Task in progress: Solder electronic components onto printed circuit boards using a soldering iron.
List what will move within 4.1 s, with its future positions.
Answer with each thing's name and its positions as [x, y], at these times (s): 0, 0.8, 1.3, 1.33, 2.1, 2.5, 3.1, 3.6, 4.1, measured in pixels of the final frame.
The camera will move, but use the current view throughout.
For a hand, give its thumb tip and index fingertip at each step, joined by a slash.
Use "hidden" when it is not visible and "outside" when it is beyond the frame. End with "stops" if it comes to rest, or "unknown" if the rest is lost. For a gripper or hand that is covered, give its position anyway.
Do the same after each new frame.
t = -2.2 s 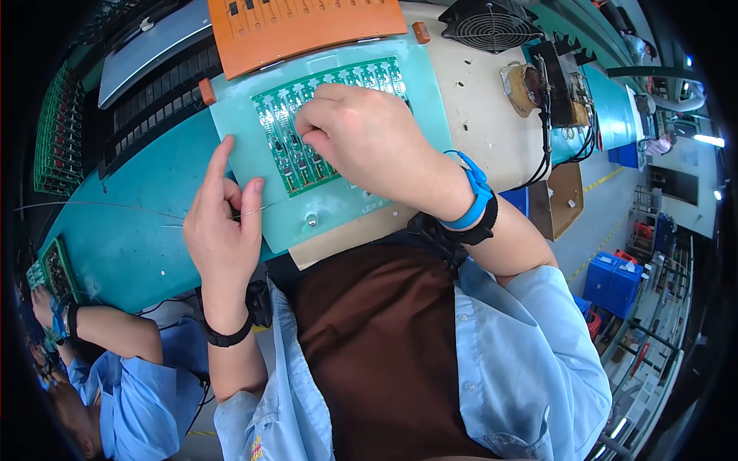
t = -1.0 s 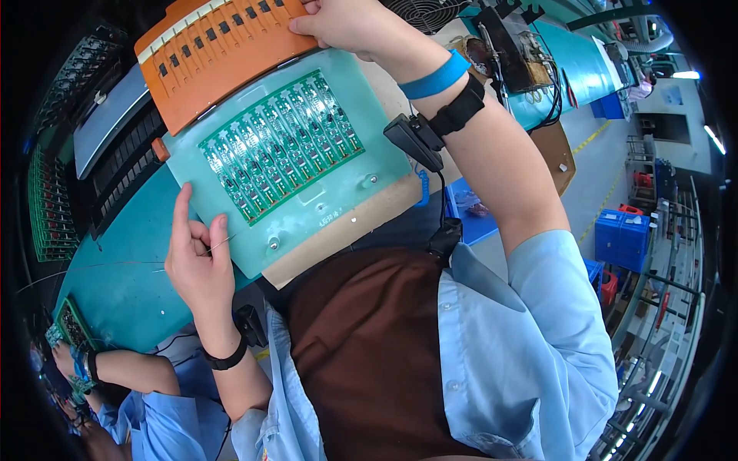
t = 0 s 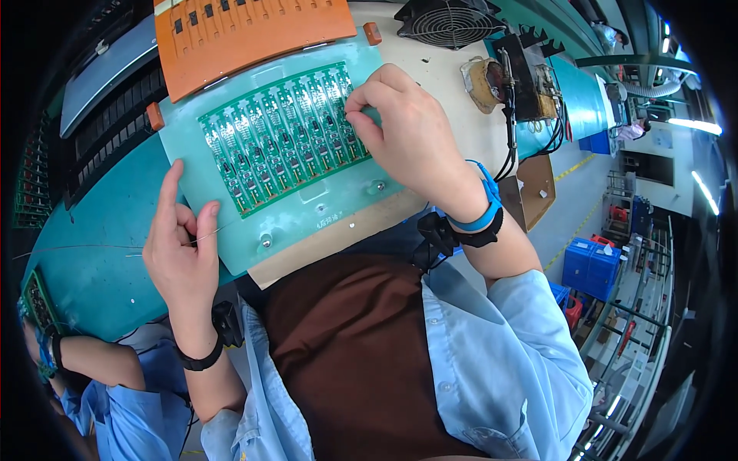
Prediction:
orange hinged fixture lid: [254, 35] [254, 35] [254, 35] [254, 35] [255, 17] [241, 15] [301, 141] [288, 141] [288, 140]
solder wire: [115, 245] [123, 250] [122, 249] [122, 248] [99, 242] [86, 236] [83, 262] [122, 268] hidden
left hand: [209, 204]/[177, 162] [209, 206]/[177, 163] [211, 205]/[179, 162] [211, 205]/[179, 162] [204, 202]/[173, 163] [207, 199]/[176, 161] [173, 257]/[172, 185] [229, 232]/[198, 191] [235, 233]/[211, 185]
right hand: [356, 115]/[357, 109] [359, 116]/[351, 109] [360, 112]/[355, 104] [360, 111]/[356, 102] [330, 11]/outside [346, 38]/outside [400, 129]/[386, 75] [397, 163]/[361, 121] [380, 189]/[352, 151]

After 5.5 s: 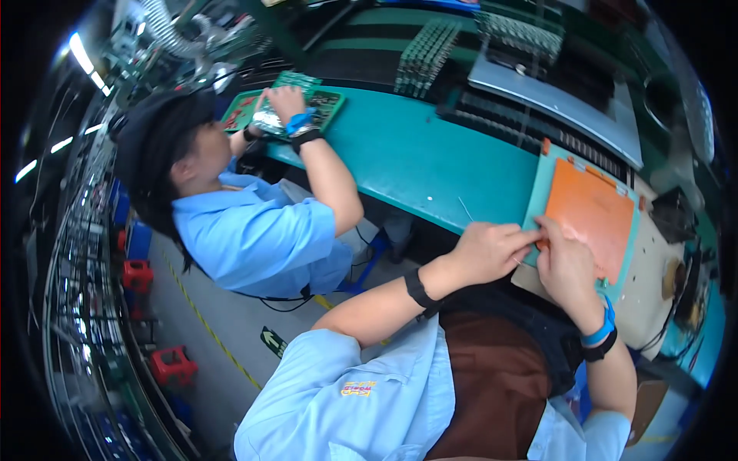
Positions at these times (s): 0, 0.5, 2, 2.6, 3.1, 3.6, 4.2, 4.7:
green PCB fixture with circuit boards: [582, 225] [581, 220] [595, 238] [580, 227] [573, 227] [595, 225] stops
solder wire: [467, 211] [488, 163] [507, 203] [477, 215] [470, 205] [526, 169] [631, 285] [584, 300]
left hand: [523, 248]/[535, 231] [532, 223]/[523, 176] [542, 291]/[575, 260] [518, 253]/[525, 202] [519, 260]/[533, 208] [572, 276]/[609, 220] [549, 235]/[559, 213] [473, 274]/[476, 274]
right hand: [543, 248]/[537, 215] [623, 264]/[636, 236] [636, 264]/[624, 241] [622, 236]/[618, 213] [611, 248]/[629, 218] [594, 282]/[595, 265] [677, 317]/[669, 319] [682, 317]/[674, 315]

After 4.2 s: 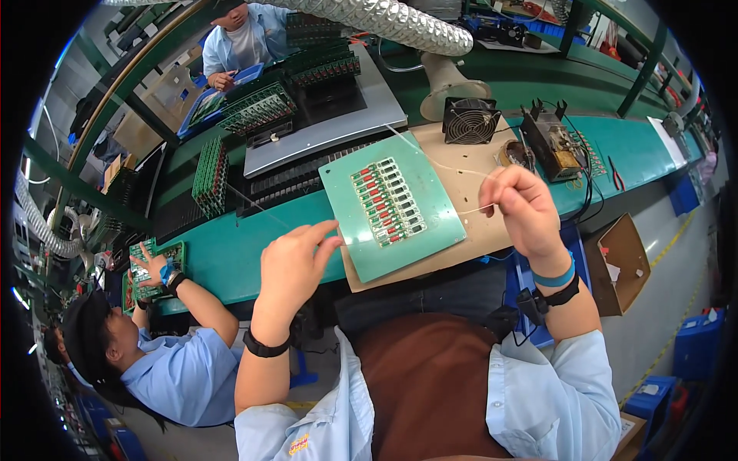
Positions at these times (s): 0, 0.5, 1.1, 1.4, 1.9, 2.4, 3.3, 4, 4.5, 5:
solder wire: [427, 219] [410, 262] [388, 275] [408, 258] [375, 243] [367, 253] [320, 228] [288, 188] [302, 177] [288, 186]
soldering iron: [528, 156] [528, 156] [528, 156] [528, 156] [528, 156] [528, 156] [528, 156] [502, 176] [518, 180] [561, 198]
left hand: [337, 245]/[334, 224] [329, 308]/[334, 307] [386, 337]/[391, 314] [419, 304]/[422, 279] [374, 243]/[362, 211] [370, 249]/[371, 240] [302, 225]/[300, 219] [271, 187]/[272, 182] [279, 172]/[281, 168] [267, 179]/[269, 175]
right hand: [498, 194]/[496, 202] [515, 185]/[510, 192] [426, 258]/[431, 252] [423, 248]/[432, 243] [414, 244]/[416, 241] [406, 245]/[409, 243] [548, 188]/[531, 175] [532, 187]/[512, 159] [525, 191]/[523, 167] [567, 211]/[567, 194]

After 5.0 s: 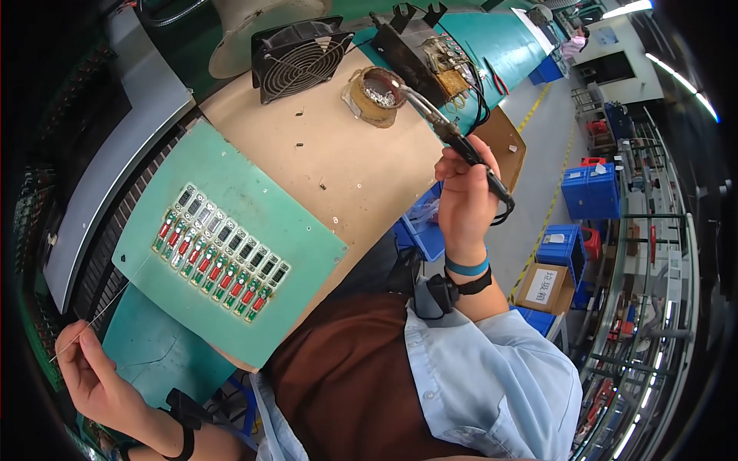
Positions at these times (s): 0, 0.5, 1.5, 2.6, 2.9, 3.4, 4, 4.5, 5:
solder wire: [101, 312] [90, 312] [103, 257] [110, 255] stops
soldering iron: [459, 143] [343, 194] [219, 247] [216, 248] [215, 249] [214, 249] stops
left hand: [80, 332]/[77, 320] [70, 333]/[65, 323] [86, 272]/[84, 262] [88, 267]/[88, 259] [89, 267]/[86, 262] [92, 256]/[85, 249] [95, 253]/[84, 245] [98, 252]/[88, 243] [98, 239]/[87, 231]
right hand: [478, 168]/[468, 136] [395, 228]/[374, 161] [258, 303]/[238, 245] stops

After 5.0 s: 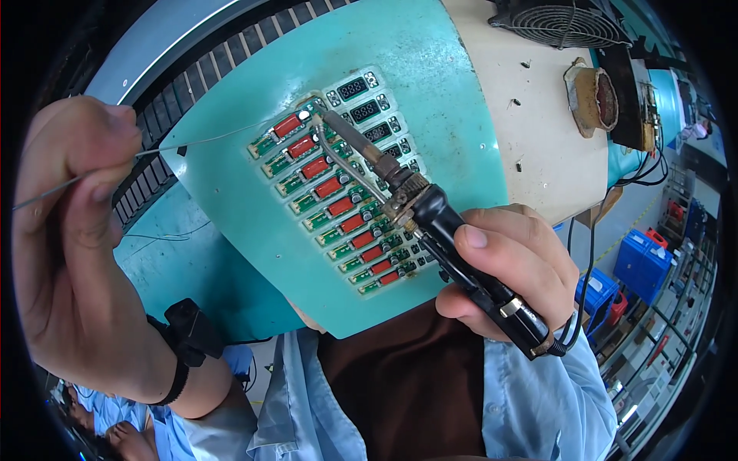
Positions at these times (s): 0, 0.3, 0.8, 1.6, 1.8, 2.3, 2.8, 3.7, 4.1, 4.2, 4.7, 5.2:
solder wire: [159, 150] [164, 134] [165, 126] [169, 123] [169, 125] [165, 169] [177, 161] [175, 161] [191, 179] [196, 179] [201, 174] [203, 166]
soldering iron: [438, 218] [438, 217] [434, 216] [431, 217] [430, 218] [456, 239] [441, 238] [446, 240] [457, 252] [454, 253] [447, 252] [446, 253]
left hand: [136, 112]/[116, 93] [123, 129]/[110, 109] [112, 151]/[100, 131] [117, 148]/[106, 130] [116, 150]/[105, 132] [123, 169]/[112, 149] [139, 162]/[128, 140] [131, 172]/[123, 153] [157, 167]/[147, 145] [163, 168]/[153, 145] [163, 174]/[156, 151] [154, 185]/[148, 165]

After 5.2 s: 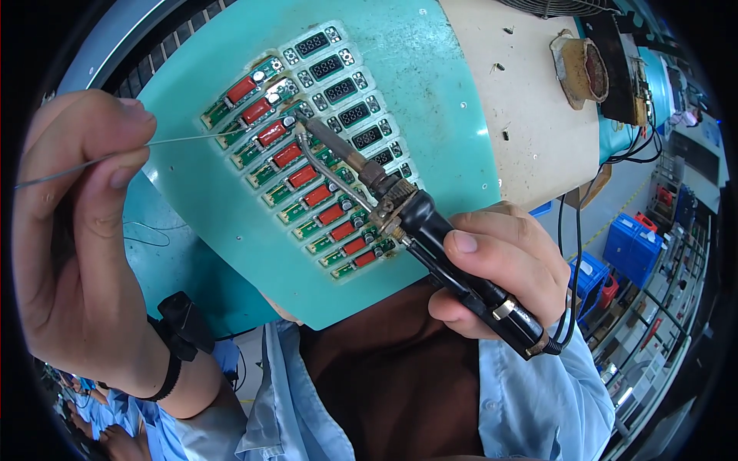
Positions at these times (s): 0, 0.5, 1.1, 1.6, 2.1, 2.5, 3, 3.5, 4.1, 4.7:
solder wire: [157, 143] [142, 171] [174, 162] [183, 153] [170, 166] [168, 184] [199, 175] [206, 194] [195, 183] [206, 198]
soldering iron: [427, 225] [442, 234] [437, 244] [432, 244] [434, 243] [450, 256] [445, 257] [440, 259] [442, 254] [458, 269]
left hand: [108, 167]/[101, 146] [110, 174]/[102, 151] [132, 172]/[127, 151] [137, 170]/[133, 150] [131, 180]/[129, 157] [130, 191]/[127, 167] [153, 184]/[151, 158] [190, 199]/[197, 163] [165, 198]/[172, 168] [162, 206]/[169, 177]
right hand: [418, 317]/[449, 233] [425, 312]/[453, 253] [428, 307]/[450, 259] [427, 313]/[449, 259] [427, 326]/[455, 256] [437, 320]/[465, 274] [436, 316]/[460, 273] [432, 318]/[454, 276] [436, 314]/[460, 266] [447, 323]/[473, 284]

